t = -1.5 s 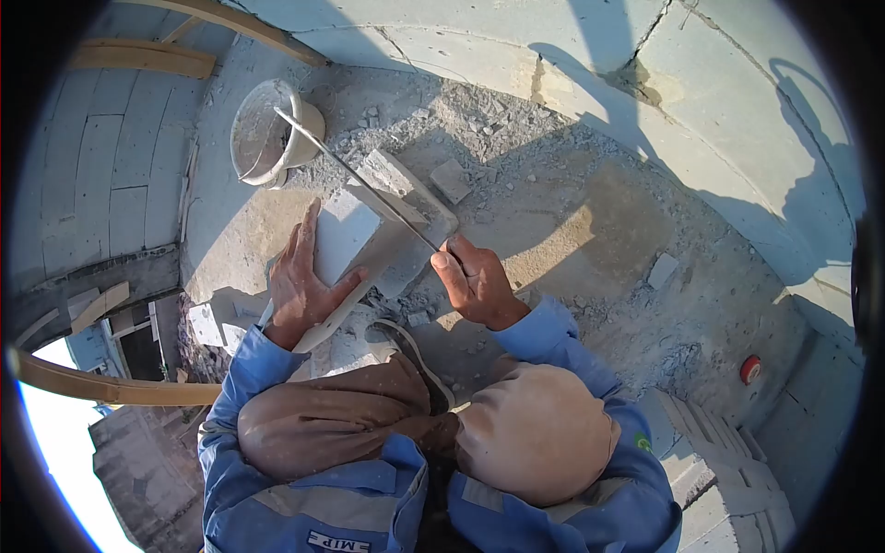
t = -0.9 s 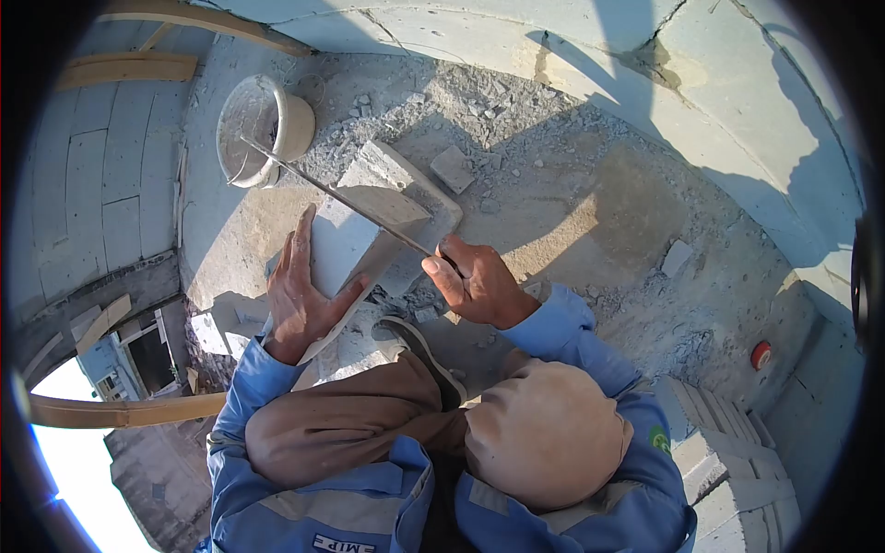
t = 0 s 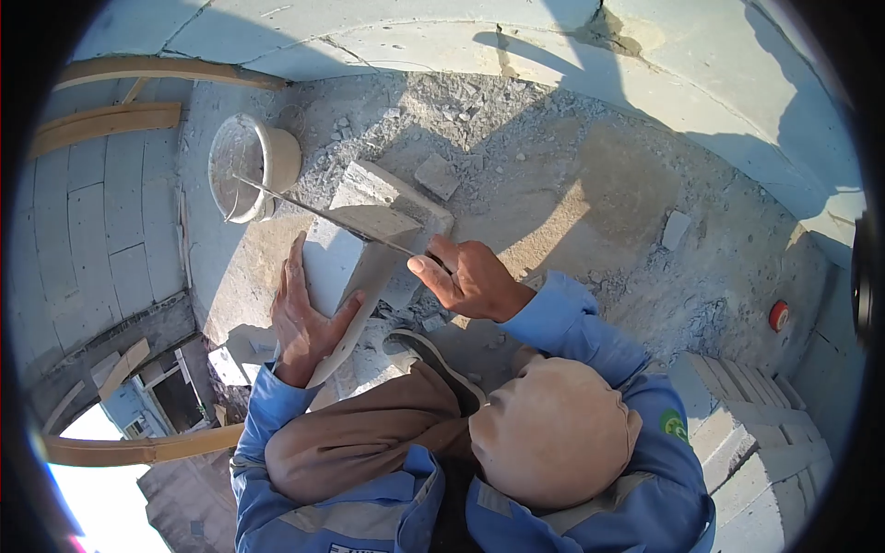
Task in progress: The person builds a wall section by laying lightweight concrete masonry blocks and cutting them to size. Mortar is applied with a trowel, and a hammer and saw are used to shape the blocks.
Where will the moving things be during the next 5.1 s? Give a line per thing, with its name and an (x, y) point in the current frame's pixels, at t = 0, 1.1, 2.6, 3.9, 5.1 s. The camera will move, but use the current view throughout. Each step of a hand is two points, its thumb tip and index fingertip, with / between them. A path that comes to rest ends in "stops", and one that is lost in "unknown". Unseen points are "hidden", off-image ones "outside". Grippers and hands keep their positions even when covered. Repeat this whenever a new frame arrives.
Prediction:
hand saw with orange handle: (346, 225) (382, 221) (434, 219) (371, 212) (387, 211)
right hand: (420, 264)/(439, 262) (443, 261)/(458, 263) (465, 264)/(478, 276) (431, 260)/(445, 263) (442, 257)/(455, 260)

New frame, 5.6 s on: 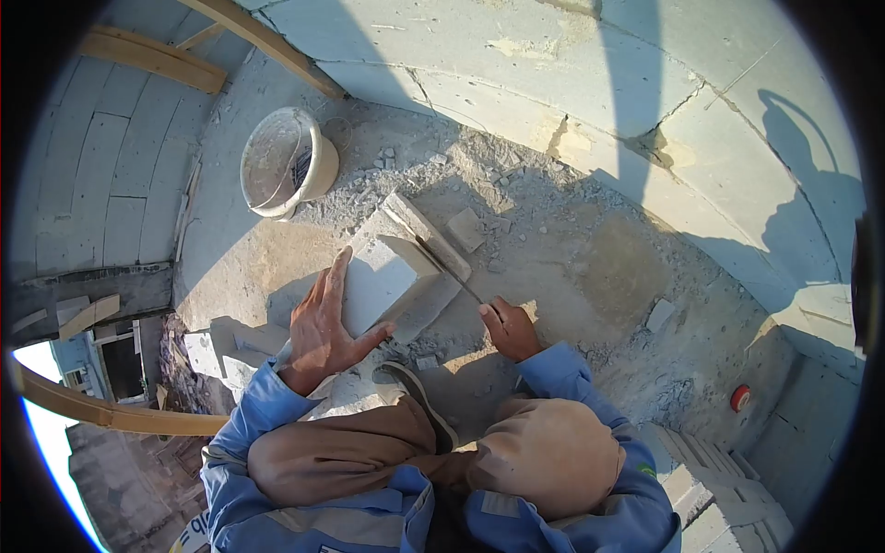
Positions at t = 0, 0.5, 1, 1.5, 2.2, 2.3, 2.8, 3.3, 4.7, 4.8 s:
light grey concrete block: (376, 290) (369, 296) (377, 359) hidden hidden hidden hidden hidden hidden hidden
hand saw with orange handle: (454, 274) (502, 228) (502, 228) hidden hidden hidden hidden hidden hidden hidden
left hand: (386, 333)/(342, 250) (366, 351)/(318, 266) (336, 420)/(311, 315) unknown
right hand: (479, 309)/(491, 317) (537, 299)/(557, 276) outside unknown

